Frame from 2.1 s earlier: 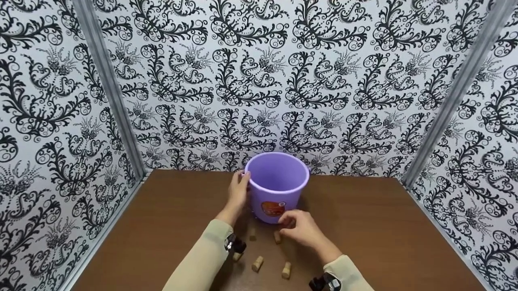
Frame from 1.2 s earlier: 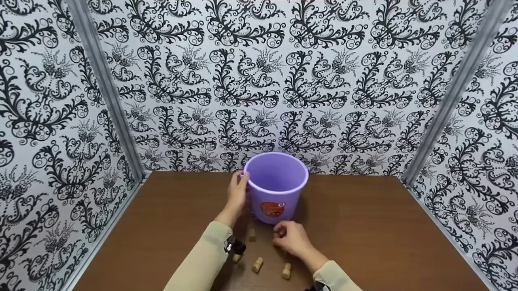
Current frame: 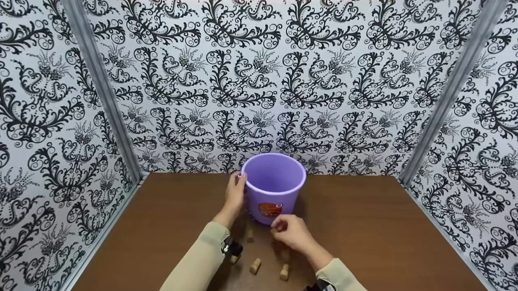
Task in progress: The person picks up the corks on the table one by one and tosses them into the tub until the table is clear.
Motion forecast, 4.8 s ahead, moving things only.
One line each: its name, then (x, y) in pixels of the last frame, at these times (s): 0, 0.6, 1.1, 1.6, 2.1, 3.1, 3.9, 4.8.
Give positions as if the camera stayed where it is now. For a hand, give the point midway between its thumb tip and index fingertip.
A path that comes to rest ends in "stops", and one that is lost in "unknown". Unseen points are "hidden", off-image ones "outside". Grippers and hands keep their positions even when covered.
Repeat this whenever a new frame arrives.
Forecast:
tan cork: (274, 231) (276, 225) (289, 198) (278, 170) hidden hidden hidden hidden
right hand: (274, 233) (276, 228) (289, 201) (279, 174) (278, 165) (296, 189) (286, 237) (282, 265)

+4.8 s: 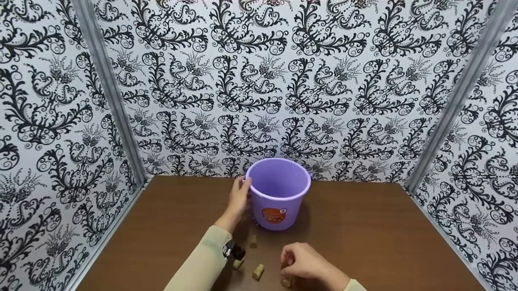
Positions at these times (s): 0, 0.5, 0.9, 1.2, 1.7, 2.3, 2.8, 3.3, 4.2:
tan cork: (287, 280) (286, 282) (284, 282) (283, 282) (282, 275) (285, 251) (287, 232) (287, 204) (286, 176)
right hand: (285, 272) (287, 278) (285, 279) (284, 281) (284, 274) (285, 252) (289, 233) (289, 205) (291, 171)

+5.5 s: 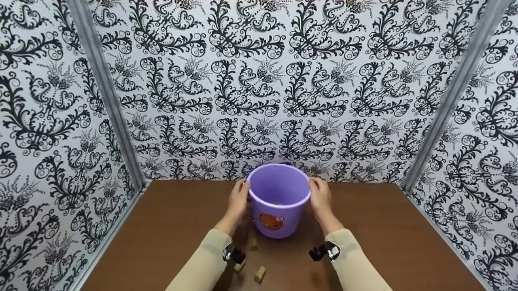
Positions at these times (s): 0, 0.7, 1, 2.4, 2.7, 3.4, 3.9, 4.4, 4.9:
left hand: (249, 182) (250, 182) (251, 183) (250, 183) (249, 184) (237, 198) (224, 216) (222, 235) (226, 245)

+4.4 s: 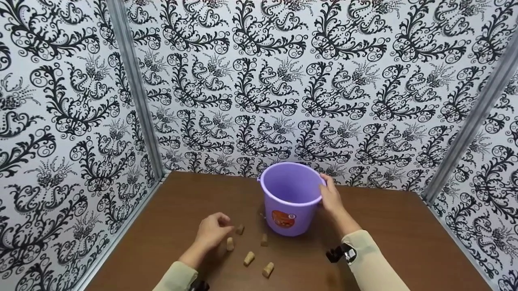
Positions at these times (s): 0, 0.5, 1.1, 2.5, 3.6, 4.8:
tan cork: (230, 244) (230, 244) (231, 246) (231, 244) (228, 245) (235, 210)
left hand: (234, 228) (237, 238) (237, 244) (236, 244) (231, 243) (240, 216)

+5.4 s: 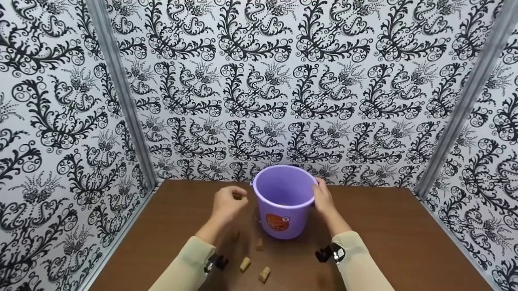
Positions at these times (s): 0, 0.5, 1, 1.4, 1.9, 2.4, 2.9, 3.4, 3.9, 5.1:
tan cork: (238, 196) (247, 181) (269, 175) (275, 186) (283, 199) hidden hidden hidden hidden hidden
left hand: (246, 201) (256, 185) (276, 180) (284, 176) (289, 172) (283, 171) (263, 198) (256, 221) (252, 244) (250, 262)

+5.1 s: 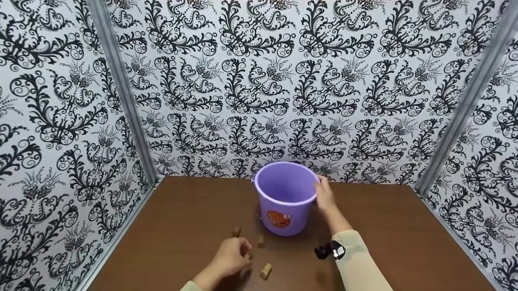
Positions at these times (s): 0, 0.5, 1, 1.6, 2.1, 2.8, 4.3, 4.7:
tan cork: (247, 259) (247, 259) (247, 260) (251, 254) (246, 220) (260, 200) (285, 170) (286, 169)
left hand: (251, 259) (249, 265) (246, 265) (253, 258) (248, 224) (263, 202) (289, 173) (291, 173)

